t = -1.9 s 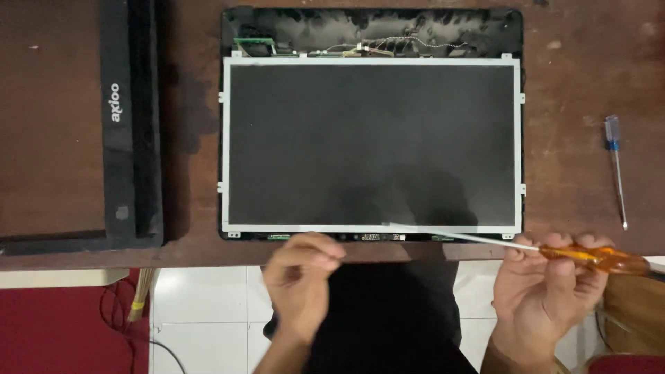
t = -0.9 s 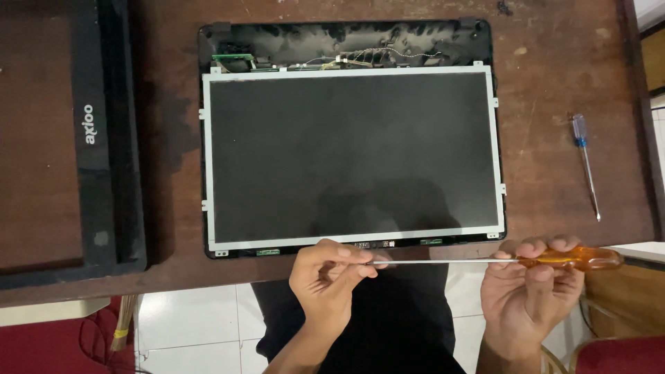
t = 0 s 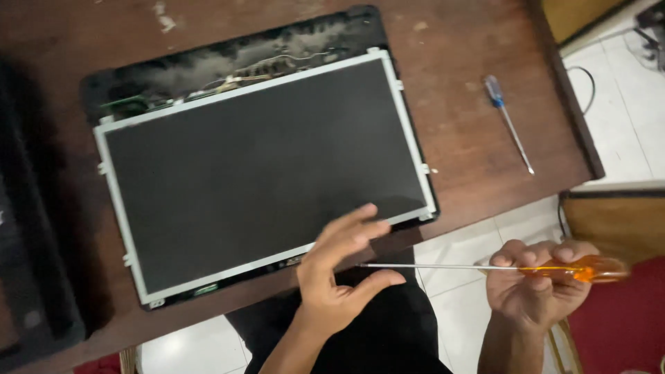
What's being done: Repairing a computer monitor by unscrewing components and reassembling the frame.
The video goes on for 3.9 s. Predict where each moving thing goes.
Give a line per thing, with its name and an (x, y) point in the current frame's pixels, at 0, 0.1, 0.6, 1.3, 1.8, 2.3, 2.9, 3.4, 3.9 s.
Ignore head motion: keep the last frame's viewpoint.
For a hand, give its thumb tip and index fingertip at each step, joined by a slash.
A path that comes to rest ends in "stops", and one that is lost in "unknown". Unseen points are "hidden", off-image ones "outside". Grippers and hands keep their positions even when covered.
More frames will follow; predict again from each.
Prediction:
orange-handled screwdriver: (519, 269) (547, 270) (563, 236) (545, 225) (537, 229) (483, 235) (535, 275) (518, 263) hidden
tiny black screw: (362, 266) (380, 259) hidden hidden hidden hidden hidden hidden hidden
left hand: (404, 273)/(364, 238) (415, 266)/(380, 225) (423, 228)/(445, 219) (417, 219)/(441, 213) (414, 220)/(440, 213) (488, 294)/(462, 241) (609, 298)/(659, 300) (616, 301)/(640, 294) outside
right hand: (538, 281)/(560, 258) (563, 279)/(597, 260) (558, 236)/(615, 220) (532, 232)/(574, 208) (519, 239)/(560, 215) (461, 248)/(494, 215) (501, 272)/(491, 249) (527, 251)/(515, 262) (506, 257)/(471, 249)

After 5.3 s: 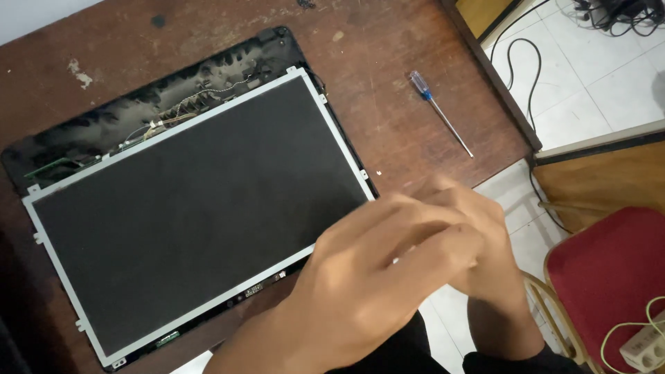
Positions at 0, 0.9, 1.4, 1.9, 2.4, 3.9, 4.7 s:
orange-handled screwdriver: hidden (495, 227) (515, 177) (533, 167) (491, 199) (515, 208) (465, 175)
tiny black screw: hidden hidden hidden hidden (344, 210) (374, 198) hidden
left hand: (444, 228)/(477, 250) outside (257, 2)/outside (271, 1)/(269, 4) (339, 206)/(314, 202) (371, 195)/(371, 196) (364, 195)/(391, 166)
right hand: (411, 237)/(401, 217) (503, 250)/(517, 213) (554, 185)/(568, 162) (568, 168)/(568, 149) (520, 200)/(525, 179) (540, 213)/(565, 195) (461, 174)/(493, 167)

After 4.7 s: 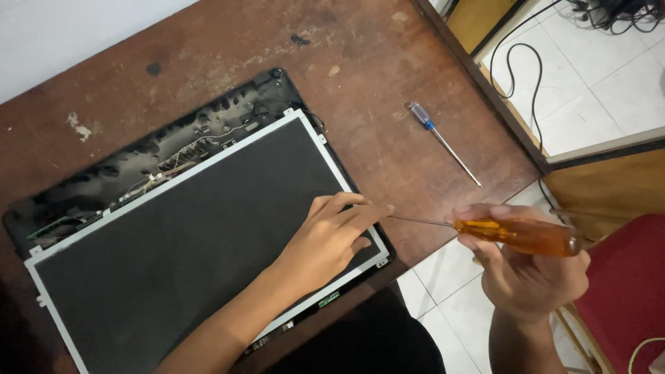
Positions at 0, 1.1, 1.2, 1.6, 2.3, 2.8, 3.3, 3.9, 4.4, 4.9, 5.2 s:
orange-handled screwdriver: (468, 226) (451, 225) (446, 224) (420, 213) (412, 209) hidden hidden hidden hidden hidden (438, 228)
tiny black screw: hidden hidden hidden (366, 211) hidden hidden hidden hidden hidden hidden (367, 226)
left hand: (363, 238)/(389, 211) (365, 240)/(385, 214) (366, 240)/(384, 215) (350, 211)/(356, 195) (393, 234)/(482, 243) (438, 244)/(472, 228) (429, 238)/(473, 228) (471, 248)/(477, 205) (430, 244)/(461, 247) (406, 239)/(449, 232) (208, 27)/(209, 22)
right hand: (463, 225)/(496, 219) (449, 231)/(478, 216) (441, 234)/(468, 215) (405, 218)/(432, 200) (412, 227)/(443, 223) (407, 223)/(409, 210) (413, 224)/(433, 220) (414, 225)/(420, 211) (422, 222)/(432, 213) (416, 240)/(424, 231) (428, 244)/(427, 217)

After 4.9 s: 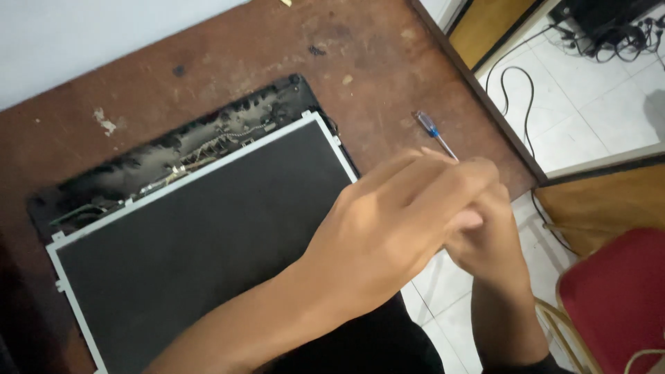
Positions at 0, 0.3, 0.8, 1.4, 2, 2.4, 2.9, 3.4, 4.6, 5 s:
orange-handled screwdriver: hidden (453, 213) (516, 206) (498, 193) (506, 201) (479, 232) (476, 241) (477, 253) (411, 94) (399, 94)
tiny black screw: hidden hidden hidden hidden hidden (313, 268) (297, 289) (301, 276) hidden hidden
left hand: (438, 201)/(480, 188) (266, 23)/(266, 19) (303, 56)/(312, 46) (313, 53)/(311, 54) (309, 128)/(305, 128) (316, 276)/(291, 278) (305, 292)/(262, 288) (308, 280)/(270, 265) (345, 194)/(360, 132) (346, 193)/(355, 131)
right hand: (434, 221)/(440, 216) (444, 227)/(443, 202) (568, 208)/(548, 193) (521, 198)/(526, 180) (536, 203)/(542, 190) (513, 236)/(522, 221) (512, 247)/(526, 228) (503, 264)/(518, 246) (401, 108)/(413, 72) (391, 107)/(402, 77)

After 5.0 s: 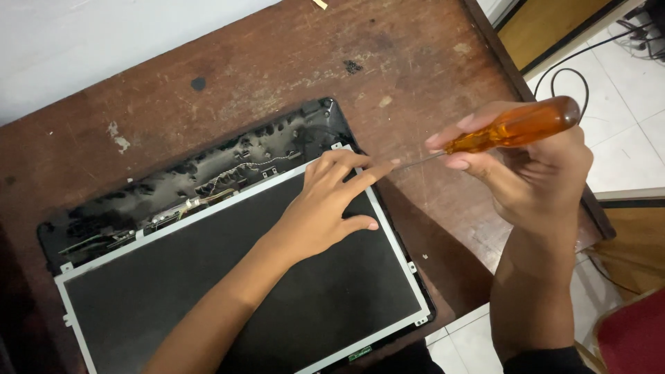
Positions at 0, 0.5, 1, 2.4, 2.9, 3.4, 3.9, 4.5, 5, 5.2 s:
orange-handled screwdriver: (457, 146) (451, 146) (447, 143) (452, 152) (467, 171) (425, 148) (399, 158) (414, 153) (421, 156) (423, 157)
left hand: (376, 230)/(393, 166) (377, 229)/(392, 164) (377, 229)/(392, 165) (378, 228)/(395, 168) (381, 223)/(397, 172) (382, 221)/(385, 154) (367, 195)/(357, 148) (442, 146)/(451, 126) (453, 172)/(503, 147) (412, 158)/(487, 148)
right hand: (446, 159)/(465, 127) (439, 158)/(458, 128) (434, 158)/(449, 127) (444, 167)/(458, 132) (463, 186)/(479, 150) (404, 162)/(419, 140) (366, 180)/(395, 132) (390, 169)/(419, 151) (408, 162)/(441, 165) (418, 184)/(431, 187)

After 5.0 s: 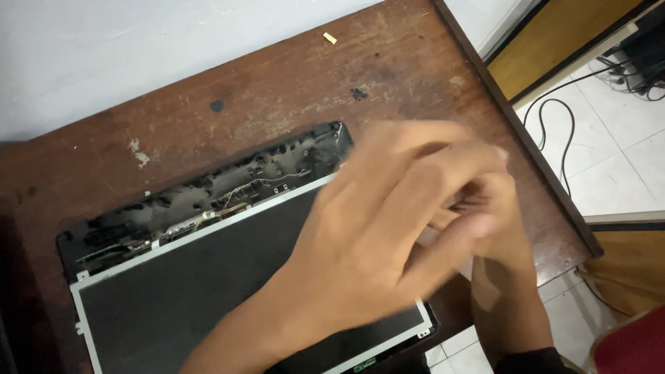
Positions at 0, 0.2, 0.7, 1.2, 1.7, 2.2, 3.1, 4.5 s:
orange-handled screwdriver: (421, 172) (423, 173) (428, 176) hidden hidden hidden (526, 130) (463, 132)
left hand: (450, 182)/(488, 161) (416, 170)/(476, 162) (466, 184)/(458, 158) (464, 210)/(516, 144) (424, 163)/(482, 168) (416, 182)/(475, 174) (321, 81)/(325, 79) (331, 201)/(304, 211)
right hand: (409, 177)/(439, 181) (418, 198)/(430, 201) (429, 179)/(428, 176) (418, 194)/(423, 201) (408, 200)/(403, 197) (417, 193)/(452, 212) (566, 123)/(590, 113) (493, 118)/(494, 97)

